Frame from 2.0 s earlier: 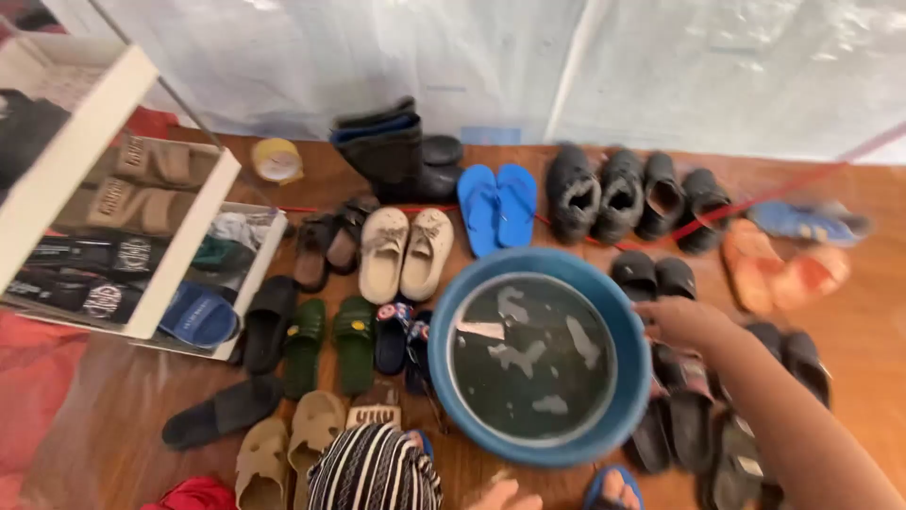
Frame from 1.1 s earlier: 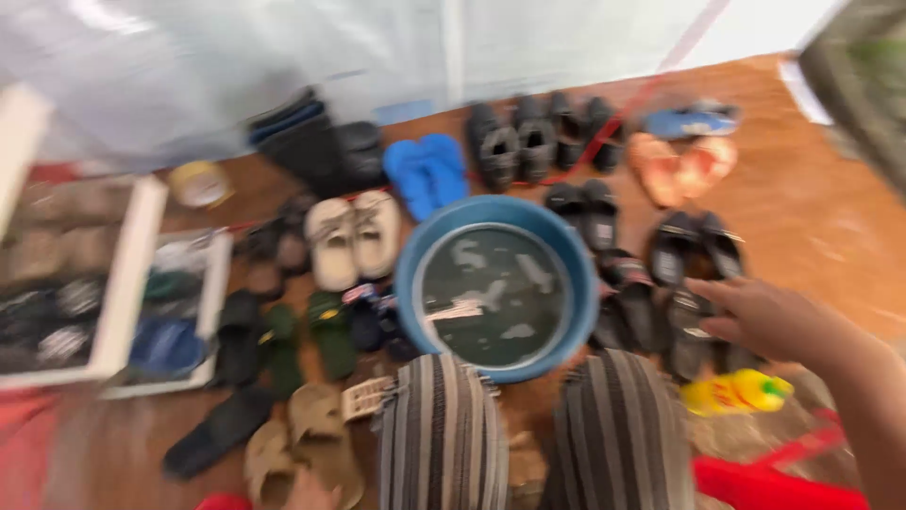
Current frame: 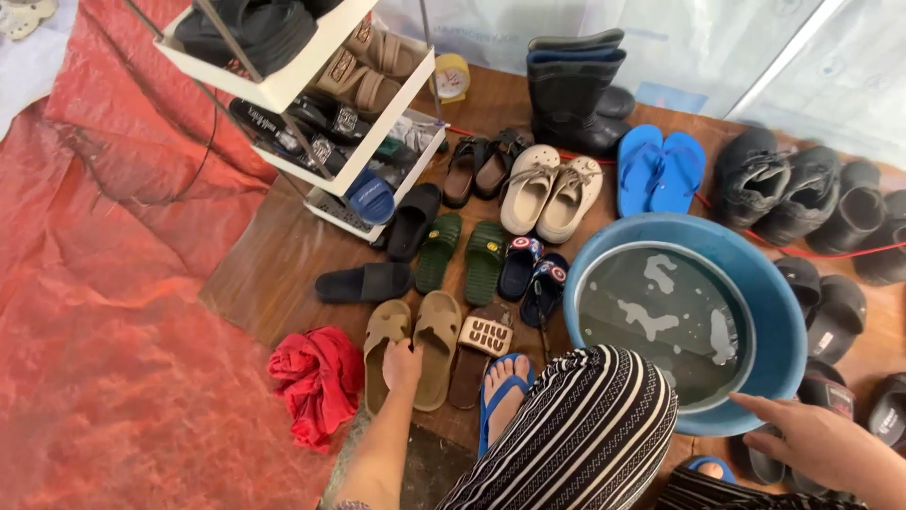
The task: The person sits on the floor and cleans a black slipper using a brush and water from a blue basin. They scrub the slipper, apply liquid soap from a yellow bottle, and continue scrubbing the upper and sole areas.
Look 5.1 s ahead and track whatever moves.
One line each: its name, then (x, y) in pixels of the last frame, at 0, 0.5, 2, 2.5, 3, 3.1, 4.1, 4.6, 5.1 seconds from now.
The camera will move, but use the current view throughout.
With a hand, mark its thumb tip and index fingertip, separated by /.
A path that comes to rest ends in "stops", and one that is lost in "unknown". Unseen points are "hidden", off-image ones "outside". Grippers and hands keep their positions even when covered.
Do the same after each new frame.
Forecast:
black slide slipper: (835, 319) (835, 319) (835, 319) (856, 307) outside outside (593, 228) (576, 162) (633, 168)
left hand: (418, 346)/(410, 342) (397, 348)/(403, 353) unknown
right hand: (749, 438)/(733, 396) (751, 438)/(738, 397) (778, 350)/(787, 337) (794, 316)/(793, 307) outside outside (569, 267)/(587, 243) (532, 313)/(529, 297) (540, 339)/(536, 332)

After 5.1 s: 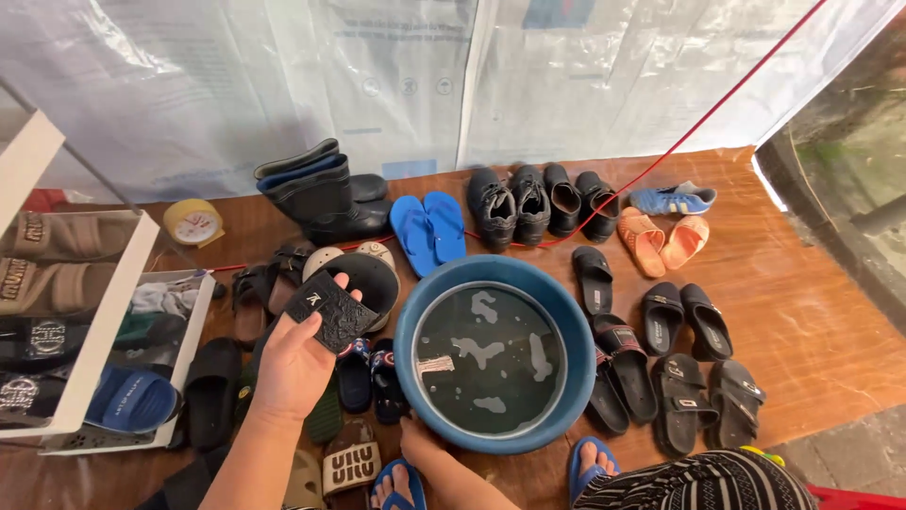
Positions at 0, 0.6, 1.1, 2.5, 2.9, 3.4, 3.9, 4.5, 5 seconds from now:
black slide slipper: (340, 302) (417, 286) (429, 278) (418, 303) (425, 300) stops
thin black brush: hidden (477, 360) (503, 326) (497, 300) (504, 297) (469, 309) (474, 308) (495, 302) (469, 312)
left hand: (315, 312)/(328, 275) (361, 283)/(415, 253) (476, 305)/(459, 290) (458, 335)/(440, 342) (466, 329)/(454, 339) (470, 326)/(461, 332) stops
right hand: (406, 432)/(401, 425) (486, 377)/(483, 356) (517, 362)/(512, 342) (512, 334)/(501, 320) (518, 335)/(508, 319) (500, 345)/(488, 328) (496, 344)/(484, 328) (508, 340)/(498, 326) (495, 346)/(483, 330)

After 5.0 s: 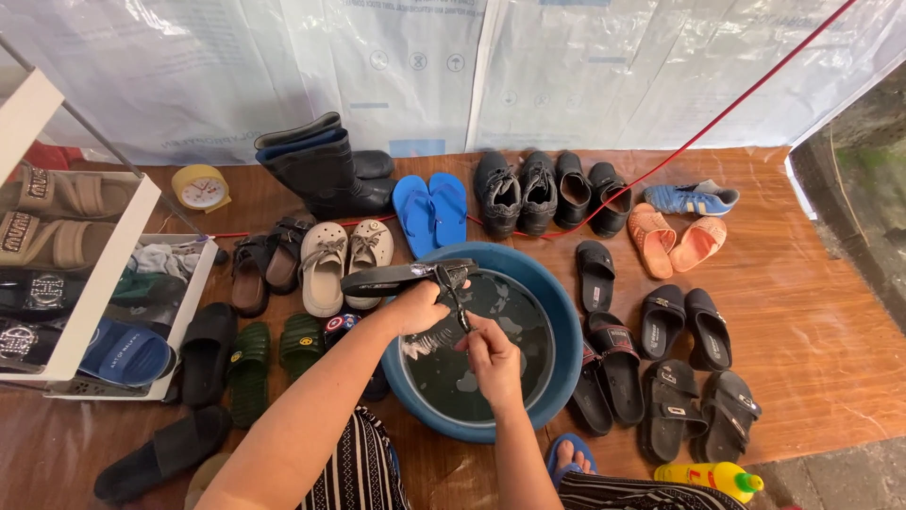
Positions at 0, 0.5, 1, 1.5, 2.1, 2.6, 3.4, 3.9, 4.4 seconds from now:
black slide slipper: (408, 278) (405, 275) (405, 274) (412, 279) (436, 291) (435, 285) (432, 282) (421, 276) (411, 272)
thin black brush: (454, 299) (484, 289) (493, 291) (486, 353) (468, 295) (474, 289) (454, 296) (459, 298) (462, 296)
left hand: (457, 316)/(448, 318) (446, 311)/(432, 320) (444, 306)/(423, 323) (448, 317)/(438, 318) (444, 240)/(459, 265) (418, 240)/(445, 276) (396, 232)/(462, 252) (402, 231)/(446, 245) (433, 245)/(445, 241)
right hand: (477, 335)/(467, 318) (496, 329)/(486, 312) (505, 328)/(495, 314) (496, 370)/(493, 361) (478, 330)/(475, 309) (485, 333)/(481, 310) (468, 334)/(465, 314) stops

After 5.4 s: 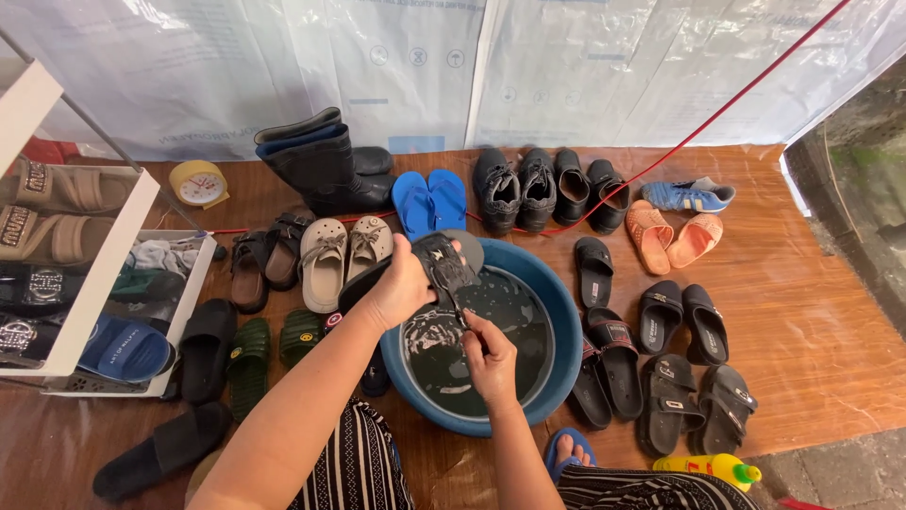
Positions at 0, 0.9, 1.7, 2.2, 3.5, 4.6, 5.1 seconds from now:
black slide slipper: (428, 268) (426, 258) (433, 257) (438, 277) (414, 279) (439, 284) (431, 284)
thin black brush: (453, 300) (451, 297) (451, 303) (464, 297) (479, 297) (443, 308) (440, 306)
left hand: (396, 232)/(456, 237) (360, 221)/(435, 229) (374, 226)/(436, 229) (401, 234)/(464, 246) (466, 300)/(442, 308) (466, 271)/(463, 286) (460, 270)/(458, 281)
right hand: (469, 331)/(465, 312) (462, 337)/(457, 320) (454, 344)/(452, 325) (468, 337)/(467, 316) (482, 330)/(482, 308) (685, 483)/outside (720, 462)/(758, 467)

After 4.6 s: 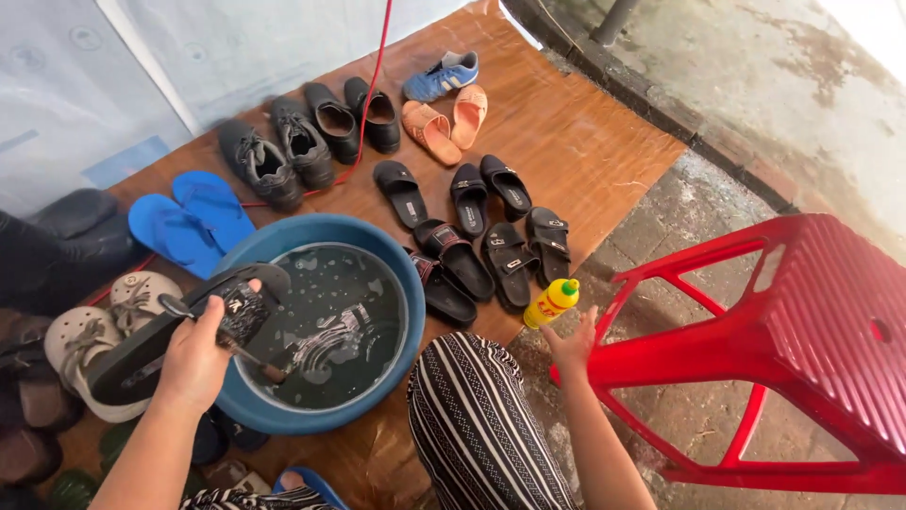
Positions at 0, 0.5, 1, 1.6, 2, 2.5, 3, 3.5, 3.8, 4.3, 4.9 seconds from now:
black slide slipper: (198, 323) (191, 328) (201, 327) (208, 320) (218, 321) (198, 318) (185, 326) (217, 323) (225, 319) (214, 318) (209, 327)
thin black brush: (221, 343) (220, 342) (236, 342) (240, 342) (247, 341) (240, 334) (225, 350) (269, 344) (274, 339) (256, 336) (244, 343)
yellow soap bottle with green cap: (551, 303) (550, 304) (557, 310) (547, 295) (464, 270) (287, 343) (304, 341) (349, 218) (331, 207) (373, 237) (572, 298)
left hand: (214, 293)/(236, 303) (210, 295)/(232, 300) (222, 291)/(242, 294) (245, 316)/(270, 294) (265, 322)/(258, 326) (258, 330)/(260, 338) (239, 329)/(216, 346) (281, 323)/(281, 328) (292, 320)/(300, 304) (267, 315)/(262, 321) (248, 329)/(242, 333)
right hand: (542, 322)/(598, 306) (552, 291)/(577, 277) (554, 301)/(593, 275) (533, 293)/(589, 273) (475, 291)/(464, 234) (329, 348)/(230, 301) (347, 341)/(261, 295) (344, 257)/(249, 238) (328, 245)/(238, 240) (377, 264)/(308, 193) (559, 294)/(619, 273)

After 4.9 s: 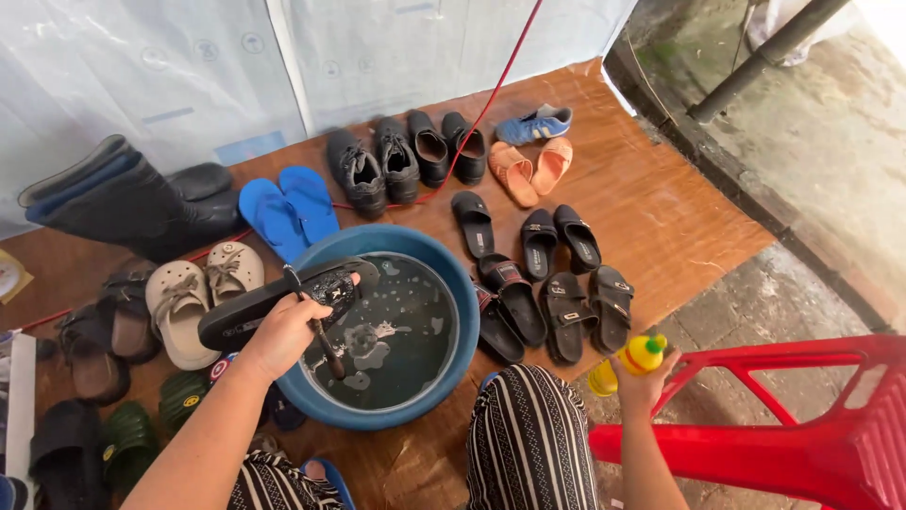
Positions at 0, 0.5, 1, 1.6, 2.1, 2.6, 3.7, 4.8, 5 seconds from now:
black slide slipper: (290, 302) (303, 301) (327, 294) (291, 275) (290, 294) (296, 296) (292, 303) (284, 303) (283, 300)
thin black brush: (314, 324) (326, 322) (339, 320) (313, 309) (344, 250) (337, 277) (343, 276) (360, 249) (328, 287)
left hand: (321, 313)/(315, 315) (338, 303)/(368, 279) (351, 288)/(359, 268) (294, 267)/(309, 243) (352, 309)/(342, 277) (350, 311)/(357, 278) (345, 315)/(342, 284) (334, 319)/(331, 322) (336, 315)/(332, 291)
right hand: (612, 357)/(681, 350) (653, 365)/(711, 389) (391, 351)/(367, 262) (348, 360)/(330, 295) (394, 275)/(362, 252) (401, 289)/(370, 276) (390, 295)/(367, 275) (398, 279)/(376, 256) (377, 304)/(351, 284)

